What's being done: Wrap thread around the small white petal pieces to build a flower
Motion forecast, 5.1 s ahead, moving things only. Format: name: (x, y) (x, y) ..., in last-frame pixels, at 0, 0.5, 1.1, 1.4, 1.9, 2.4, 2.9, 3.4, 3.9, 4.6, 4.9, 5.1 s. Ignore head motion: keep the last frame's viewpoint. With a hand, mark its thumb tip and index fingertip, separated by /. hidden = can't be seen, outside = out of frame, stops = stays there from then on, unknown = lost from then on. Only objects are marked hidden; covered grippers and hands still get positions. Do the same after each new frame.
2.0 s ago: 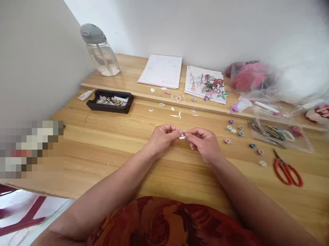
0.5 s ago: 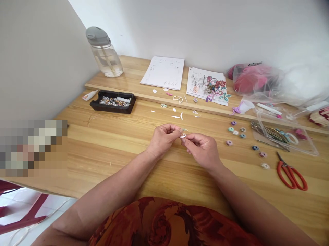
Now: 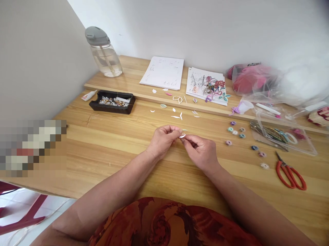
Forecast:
white petal sprig on thin wire: (182, 136) (183, 136) (183, 140) (184, 143) (184, 144) (182, 136) (185, 141) (184, 138) (182, 136) (185, 141) (183, 136) (184, 137)
left hand: (184, 130)/(181, 133) (184, 130)/(180, 132) (185, 135)/(182, 136) (187, 138)/(184, 140) (189, 139)/(185, 141) (185, 131)/(180, 134) (186, 136)/(183, 138) (188, 133)/(183, 136) (183, 131)/(179, 133) (189, 134)/(185, 137) (186, 131)/(182, 132) (186, 131)/(182, 134)
right hand: (184, 140)/(180, 138) (185, 142)/(180, 142) (189, 143)/(183, 142) (189, 137)/(190, 141) (190, 132)/(191, 136) (183, 137)/(184, 139) (189, 138)/(187, 138) (187, 134)/(189, 136) (183, 141)/(183, 141) (189, 133)/(191, 136) (183, 139)/(188, 141) (183, 139)/(187, 141)

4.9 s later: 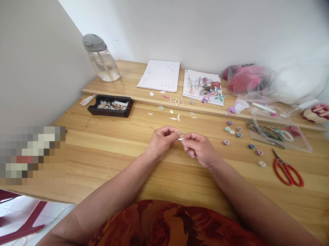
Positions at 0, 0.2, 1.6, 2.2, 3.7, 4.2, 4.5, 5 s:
white petal sprig on thin wire: (181, 137) (181, 138) (185, 141) (187, 141) (185, 140) stops
left hand: (183, 132)/(179, 133) (183, 132)/(180, 135) (187, 136)/(180, 136) (188, 137)/(182, 138) (187, 136)/(184, 138) (183, 132)/(178, 133) (184, 134)/(180, 134) (185, 134)/(180, 135)
right hand: (181, 140)/(185, 142) (181, 141)/(185, 142) (190, 136)/(189, 131) (191, 136)/(189, 129) (191, 136)/(187, 138) (185, 139)/(185, 134) (186, 139)/(188, 128) (188, 141)/(188, 130)

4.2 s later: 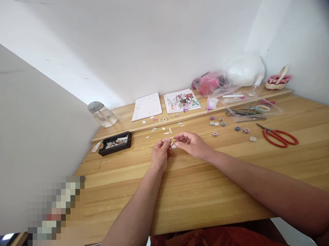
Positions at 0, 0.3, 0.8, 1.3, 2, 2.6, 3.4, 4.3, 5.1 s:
left hand: (171, 139)/(170, 141) (173, 139)/(172, 142) (174, 139)/(173, 142) (176, 140)/(174, 143) (176, 141)/(175, 143) (176, 140)/(177, 143) (181, 145)/(175, 140) (170, 137)/(173, 140) (174, 140)/(176, 140)

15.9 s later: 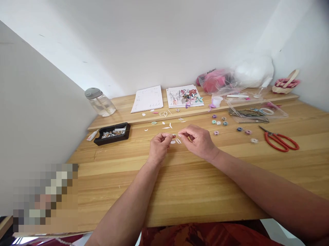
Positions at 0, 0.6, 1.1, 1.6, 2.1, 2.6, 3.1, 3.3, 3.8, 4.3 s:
right hand: (182, 135)/(180, 138) (179, 133)/(180, 134) (178, 139)/(175, 141) (180, 138)/(178, 140) (179, 133)/(179, 135) (177, 140)/(173, 142) (181, 136)/(181, 139) (180, 134)/(181, 136) (175, 141)/(174, 143) (180, 132)/(180, 134)

